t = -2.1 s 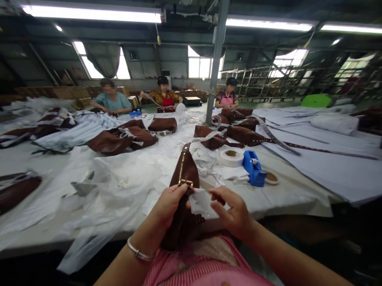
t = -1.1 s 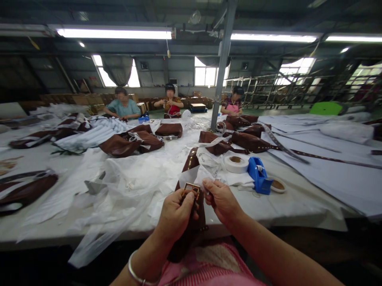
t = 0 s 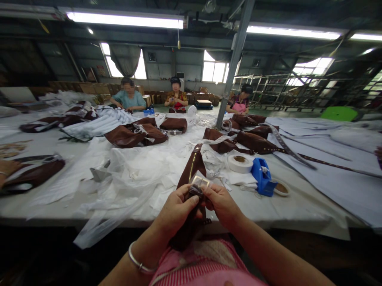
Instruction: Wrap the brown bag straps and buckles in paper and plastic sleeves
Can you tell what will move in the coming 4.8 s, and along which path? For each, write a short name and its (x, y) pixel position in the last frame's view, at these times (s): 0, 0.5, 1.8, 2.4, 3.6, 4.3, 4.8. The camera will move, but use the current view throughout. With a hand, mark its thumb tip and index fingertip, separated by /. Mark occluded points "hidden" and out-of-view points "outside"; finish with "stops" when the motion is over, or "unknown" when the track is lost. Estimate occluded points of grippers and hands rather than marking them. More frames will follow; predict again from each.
white translucent paper sleeve: (199, 182) (194, 182) (187, 184) (195, 182) (190, 186) (184, 202) (178, 204)
left hand: (201, 197)/(201, 191) (200, 197)/(202, 197) (199, 200)/(200, 202) (194, 197)/(191, 207) (191, 225)/(186, 225) (182, 228)/(187, 222) (184, 215)/(186, 211)
right hand: (202, 184)/(199, 197) (205, 191)/(200, 191) (204, 194)/(200, 195) (200, 200)/(200, 204) (195, 206)/(196, 213) (191, 239)/(193, 244) (198, 226)/(190, 221)

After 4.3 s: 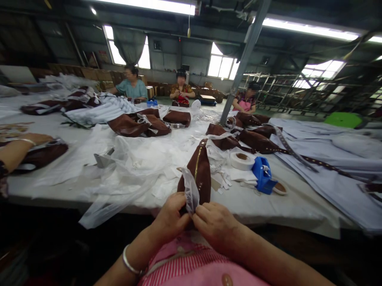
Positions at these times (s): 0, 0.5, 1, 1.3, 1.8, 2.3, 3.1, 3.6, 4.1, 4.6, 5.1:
brown studded handbag: (196, 184) (200, 184) (207, 176) (208, 186) (209, 192) (209, 196) (202, 198) (200, 198) (204, 196) (204, 198) (186, 166)
white translucent paper sleeve: (190, 191) (186, 191) (199, 204) (203, 200) (205, 200) (202, 198) (200, 198) (196, 198) (197, 192) (199, 193) (200, 176)
left hand: (188, 214)/(193, 209) (192, 201)/(193, 199) (203, 205)/(203, 205) (199, 177)/(199, 169) (199, 173)/(205, 169) (198, 162)/(202, 164) (196, 166)/(197, 166) (188, 164)/(191, 165) (188, 160)/(191, 162) (202, 173)/(204, 170) (207, 190)/(209, 181)
right hand: (197, 224)/(199, 229) (205, 212)/(197, 207) (202, 191)/(196, 191) (200, 178)/(199, 162) (206, 172)/(212, 147) (206, 164)/(212, 140) (208, 160)/(208, 151) (205, 164)/(205, 151) (210, 161)/(204, 157) (209, 156)/(204, 157) unknown

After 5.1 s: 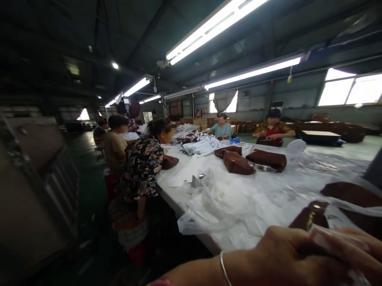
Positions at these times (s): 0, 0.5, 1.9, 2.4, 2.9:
brown studded handbag: (307, 224) (315, 251) (308, 245) (329, 267) outside
white translucent paper sleeve: (337, 250) (346, 274) hidden hidden hidden
left hand: (358, 278)/(358, 270) outside outside (305, 265)/(302, 265) (316, 262)/(309, 262)

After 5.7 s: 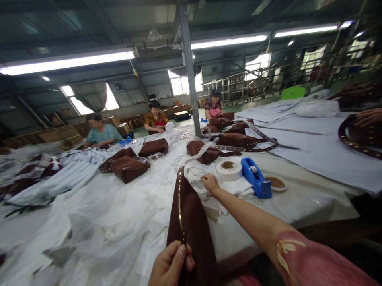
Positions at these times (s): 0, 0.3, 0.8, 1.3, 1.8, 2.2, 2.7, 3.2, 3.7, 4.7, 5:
brown studded handbag: (188, 230) (190, 236) (188, 244) (186, 246) (182, 249) (180, 246) (181, 244) (182, 248) (182, 247) (184, 246) (190, 245)
small white paper piece: (200, 176) (203, 210) (200, 232) (204, 228) (207, 218) (205, 228) (190, 260) (191, 270) (195, 278) (202, 256) (203, 249)
left hand: (185, 244)/(191, 256) (186, 244)/(192, 253) (194, 253)/(201, 266) (199, 266)/(205, 279) (199, 268)/(204, 285) (200, 271)/outside (182, 271)/(188, 258) outside outside (193, 275)/outside (195, 263)/(196, 283)
right hand: (199, 179)/(201, 182) (204, 208)/(205, 210) (209, 238)/(204, 244) (203, 230)/(212, 232) (201, 231)/(209, 235) (200, 239)/(211, 250) outside (208, 281)/(200, 276) (200, 280)/(195, 276) (223, 231)/(213, 223) (263, 170)/(265, 169)

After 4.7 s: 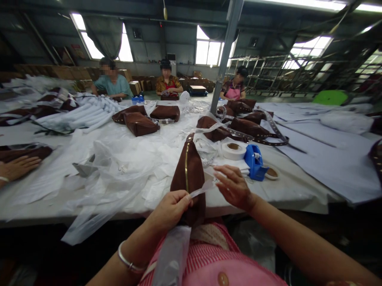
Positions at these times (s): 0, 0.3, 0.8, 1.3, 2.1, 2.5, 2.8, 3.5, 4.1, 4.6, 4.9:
white translucent paper sleeve: (173, 256) (179, 233) (181, 233) (183, 233) (180, 275) (177, 275) (177, 269) (179, 266) (178, 263) (166, 235) (180, 189)
small white paper piece: (201, 190) (201, 187) (205, 185) (202, 182) (201, 191) (198, 193) (200, 191) (202, 191) (201, 193) (195, 193) (196, 190)
left hand: (193, 197)/(191, 209) (196, 192)/(191, 205) (199, 192)/(193, 205) (197, 190)/(194, 203) (190, 202)/(191, 199) (188, 200)/(189, 207) (194, 201)/(194, 212) (196, 201)/(194, 216) (179, 215)/(192, 209) (185, 212)/(185, 216) (186, 193)/(183, 203)
right hand: (220, 181)/(216, 173) (266, 154)/(268, 155) (262, 159)/(263, 163) (255, 170)/(255, 176) (192, 195)/(200, 203) (194, 203)/(193, 205) (197, 200)/(194, 202) (196, 205)/(192, 202) (196, 199)/(198, 199) (213, 184)/(217, 173) (207, 185)/(203, 181)

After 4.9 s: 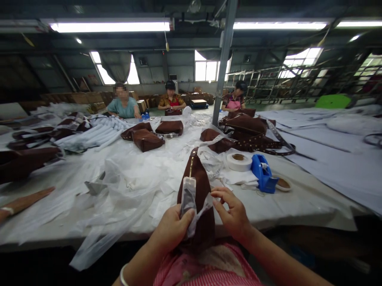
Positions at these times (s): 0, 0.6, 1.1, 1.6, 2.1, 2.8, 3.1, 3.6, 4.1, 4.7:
brown studded handbag: (196, 199) (193, 186) (196, 177) (199, 185) (201, 211) (188, 226) (185, 217) (160, 218) (167, 215) (171, 213)
white translucent paper sleeve: (189, 205) (186, 196) (185, 180) hidden hidden hidden hidden hidden hidden hidden
small white paper piece: (205, 206) (209, 203) (208, 198) (207, 192) (208, 199) hidden hidden hidden hidden hidden
long clear plastic strap sleeve: (214, 141) (214, 141) (208, 150) (177, 157) (185, 185) (174, 150) (175, 182) (174, 185) (180, 192) (180, 182)
left hand: (195, 210)/(192, 220) (195, 139)/(195, 147) (200, 156)/(199, 160) unknown
right hand: (216, 200)/(211, 196) (211, 178)/(207, 178) (214, 130)/(208, 134) (196, 150)/(192, 151) (219, 132)/(215, 129) (208, 178)/(194, 203) (191, 212)/(189, 200) (173, 208)/(178, 223) (208, 238)/(214, 251) (208, 218)/(211, 229)

